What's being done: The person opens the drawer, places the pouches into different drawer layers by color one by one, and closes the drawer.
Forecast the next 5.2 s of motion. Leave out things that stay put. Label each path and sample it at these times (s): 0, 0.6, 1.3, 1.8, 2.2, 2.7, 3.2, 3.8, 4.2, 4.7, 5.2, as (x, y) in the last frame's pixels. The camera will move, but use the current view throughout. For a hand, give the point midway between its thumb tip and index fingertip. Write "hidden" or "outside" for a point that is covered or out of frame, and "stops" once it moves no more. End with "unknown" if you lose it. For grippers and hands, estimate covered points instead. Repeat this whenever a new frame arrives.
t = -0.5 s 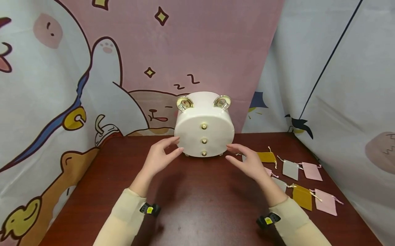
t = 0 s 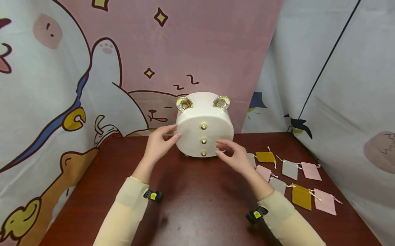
white drawer with gold knob: (203, 125) (203, 125) (203, 125) (204, 125) (203, 125) (203, 127) (204, 132) (205, 136) (205, 138) (206, 141) (206, 142)
left hand: (183, 130) (187, 117) (190, 112) stops
right hand: (220, 148) (212, 138) (208, 130) (206, 128) (206, 127) (206, 131) (207, 138) (208, 144) (210, 148) (210, 154) (209, 156)

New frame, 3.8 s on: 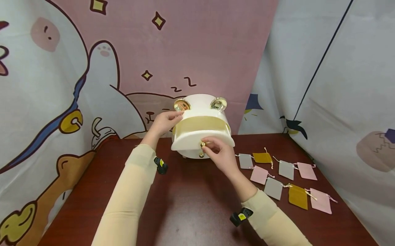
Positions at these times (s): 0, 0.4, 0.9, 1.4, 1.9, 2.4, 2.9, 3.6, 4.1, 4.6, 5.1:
right hand: (205, 145) (207, 149) (207, 155) (207, 157) (208, 160) (220, 164) (240, 168) (267, 174) (275, 177) (280, 181) (280, 183)

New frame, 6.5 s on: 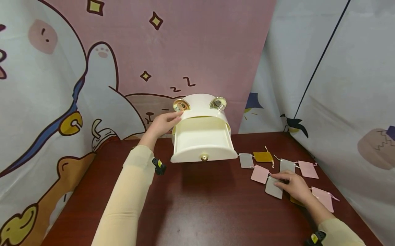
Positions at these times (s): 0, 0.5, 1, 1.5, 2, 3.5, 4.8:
gray drawstring pouch: (274, 188) (274, 188) (277, 187) (279, 184) (283, 180) (254, 147) (219, 132)
right hand: (278, 181) (278, 179) (281, 177) (283, 173) (289, 170) (260, 137) (222, 121)

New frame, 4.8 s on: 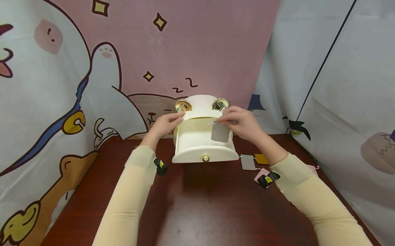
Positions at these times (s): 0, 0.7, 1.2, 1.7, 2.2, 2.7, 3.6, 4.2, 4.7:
gray drawstring pouch: (220, 133) (204, 135) (201, 132) (201, 142) stops
right hand: (223, 122) (205, 125) (203, 120) (212, 122) (227, 130) (242, 135) (252, 153) stops

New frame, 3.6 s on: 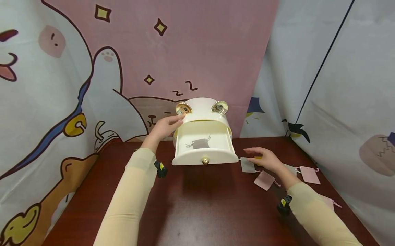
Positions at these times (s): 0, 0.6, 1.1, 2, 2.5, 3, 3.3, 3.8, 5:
gray drawstring pouch: (248, 165) (248, 165) (248, 165) (248, 165) (248, 165) (247, 165) (247, 165) (246, 166) (251, 155)
right hand: (251, 155) (251, 157) (251, 157) (251, 159) (251, 159) (250, 160) (250, 160) (250, 159) (256, 146)

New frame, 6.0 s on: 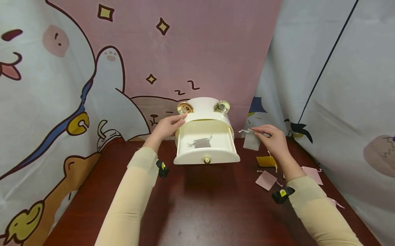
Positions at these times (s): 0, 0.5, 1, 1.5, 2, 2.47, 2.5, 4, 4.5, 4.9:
gray drawstring pouch: (252, 141) (247, 134) (237, 133) (224, 136) (218, 139) stops
right hand: (258, 131) (253, 124) (243, 123) (227, 126) (221, 129) (221, 131) (221, 131) (249, 138) (262, 147) (271, 152)

